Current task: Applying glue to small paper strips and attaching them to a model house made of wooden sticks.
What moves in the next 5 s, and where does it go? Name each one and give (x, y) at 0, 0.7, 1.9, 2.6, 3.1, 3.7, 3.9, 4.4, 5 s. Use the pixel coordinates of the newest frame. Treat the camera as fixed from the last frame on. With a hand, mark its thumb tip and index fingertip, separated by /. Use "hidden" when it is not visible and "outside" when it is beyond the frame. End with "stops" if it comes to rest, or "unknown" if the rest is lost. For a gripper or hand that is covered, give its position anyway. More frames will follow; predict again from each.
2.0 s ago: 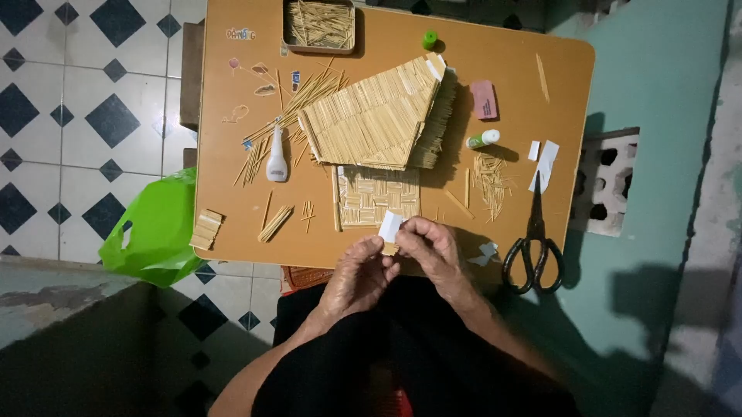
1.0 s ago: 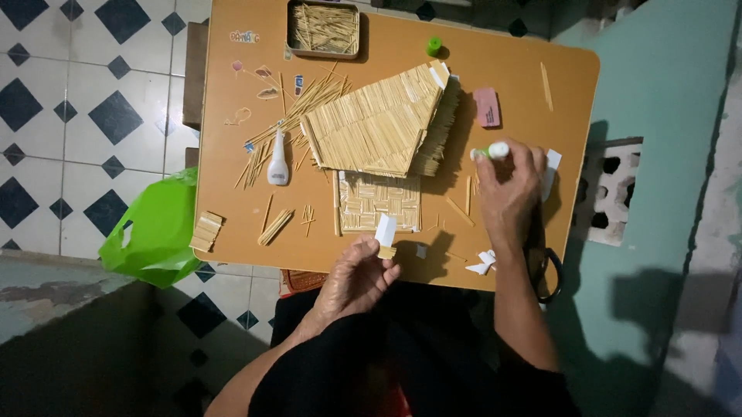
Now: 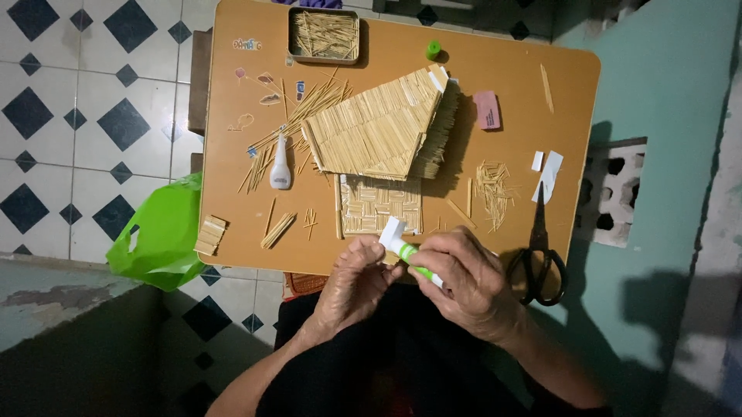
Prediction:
right hand: (411, 262)/(410, 259) (404, 255)/(401, 252) (401, 260)/(400, 253) (395, 262)/(396, 253) (401, 260)/(399, 251) (397, 262)/(398, 254) (404, 261)/(404, 254) (397, 263)/(397, 256) (411, 261)/(409, 254)

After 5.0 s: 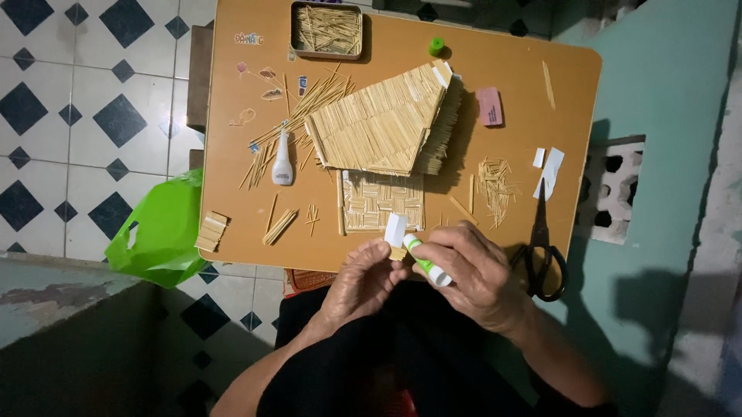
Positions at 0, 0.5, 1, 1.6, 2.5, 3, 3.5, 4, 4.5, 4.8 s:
green and white glue stick: (427, 261) (415, 266) (422, 262) (419, 265) (420, 255) (410, 259) (401, 258) (397, 258) (411, 259) (411, 259)
left hand: (386, 247)/(390, 247) (387, 244)/(388, 251) (386, 247)/(389, 248) (386, 245)/(388, 248) (388, 245)/(390, 246) (397, 249)/(396, 244) (395, 253)/(397, 246) (402, 253)/(401, 246) stops
right hand: (415, 259)/(413, 251) (400, 260)/(400, 253) (410, 259)/(410, 253) (402, 261)/(404, 255) (404, 257)/(407, 243) (405, 252)/(396, 243) (404, 246)/(391, 245) (402, 245)/(394, 247) (407, 256)/(400, 243) (415, 262)/(403, 245)

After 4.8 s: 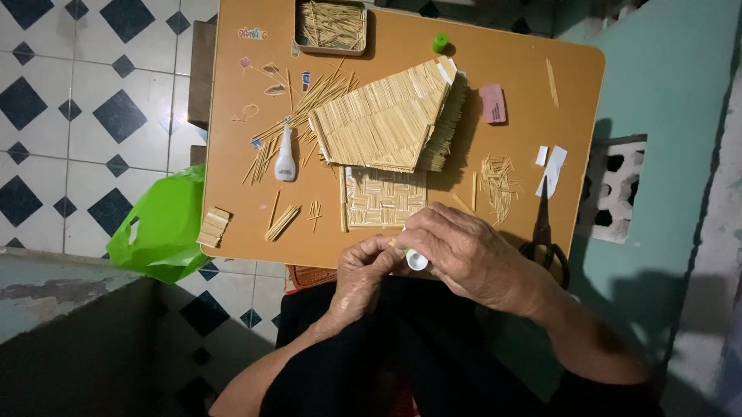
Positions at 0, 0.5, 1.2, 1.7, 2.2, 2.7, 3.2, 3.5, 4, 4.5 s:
green and white glue stick: (415, 256) (407, 253) (425, 259) (424, 258) (436, 253) (526, 199) (512, 153) (490, 140) (484, 144) (486, 146)
small white paper piece with wooden sticks: (400, 235) (400, 233) (399, 229) (399, 230) (400, 231) (389, 226) (378, 220) (361, 217) (356, 218) (362, 216)
left hand: (405, 251)/(405, 246) (405, 249)/(405, 253) (393, 244)/(395, 242) (392, 244)/(394, 246) (392, 244)/(393, 246) (383, 242)/(382, 242) (371, 234)/(371, 235) (354, 233)/(352, 235) stops
right hand: (419, 259)/(408, 242) (404, 254)/(393, 236) (403, 263)/(403, 248) (409, 258)/(407, 246) (421, 258)/(421, 245) (532, 205)/(523, 187) (501, 167)/(506, 153) (478, 146)/(494, 132) (471, 152)/(485, 134) (472, 193)/(475, 192)

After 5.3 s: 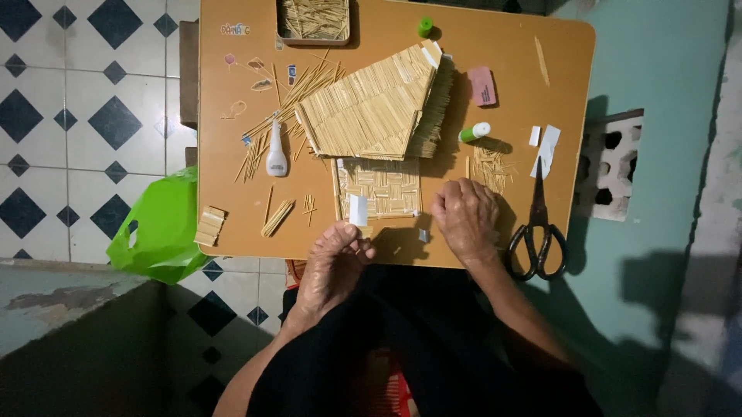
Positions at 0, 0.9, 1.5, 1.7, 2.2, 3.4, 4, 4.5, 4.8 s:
small white paper piece with wooden sticks: (359, 214) (363, 214) (368, 215) (371, 214) (379, 219) (388, 227) (391, 231) stops
short thin wooden stick: hidden hidden (452, 184) (446, 195) (423, 225) (404, 216) (407, 213) (407, 213) hidden
left hand: (353, 230)/(354, 231) (355, 228)/(356, 231) (360, 226)/(361, 230) (362, 228)/(361, 232) (369, 234)/(370, 235) (381, 245)/(382, 241) (389, 248)/(386, 244) stops
right hand: (445, 192)/(449, 200) (447, 195)/(452, 200) (459, 194)/(460, 191) (454, 201)/(449, 188) (434, 229)/(432, 225) (400, 237)/(411, 211) (402, 250)/(405, 204) (403, 252)/(392, 207) (407, 245)/(391, 202)

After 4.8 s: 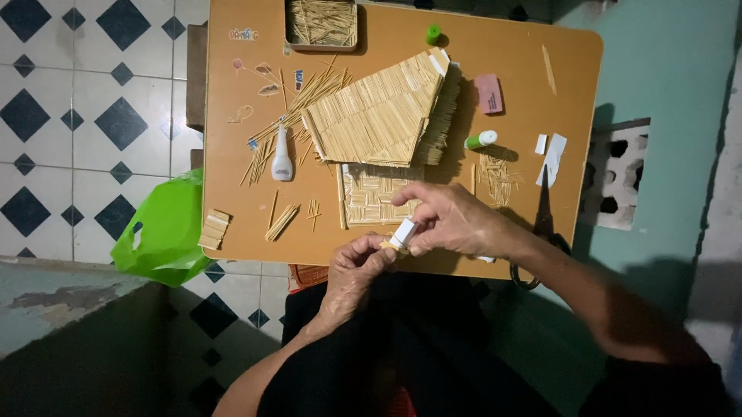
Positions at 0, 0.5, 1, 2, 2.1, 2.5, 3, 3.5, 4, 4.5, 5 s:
left hand: (395, 253)/(392, 251) (398, 254)/(396, 253) (399, 253)/(395, 251) (393, 243)/(392, 250) (393, 243)/(391, 250) (388, 242)/(389, 246) (389, 242)/(389, 245) (386, 239)/(388, 240) stops
right hand: (413, 248)/(397, 205) (413, 247)/(390, 200) (412, 250)/(385, 199) (412, 249)/(399, 216) (413, 249)/(401, 219) (411, 241)/(403, 218) (400, 242)/(399, 219) (404, 239)/(397, 215) (402, 237)/(397, 209) (401, 239)/(398, 213) (394, 244)/(392, 218)

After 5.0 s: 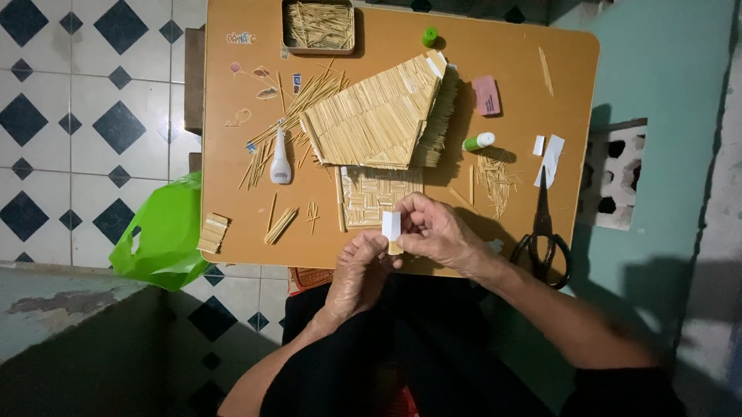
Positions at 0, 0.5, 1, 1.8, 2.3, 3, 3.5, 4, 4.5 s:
right hand: (393, 246)/(391, 220) (395, 247)/(392, 213) (397, 243)/(393, 218) (395, 240)/(395, 211) (393, 240)/(394, 210) (392, 241)/(398, 210) stops

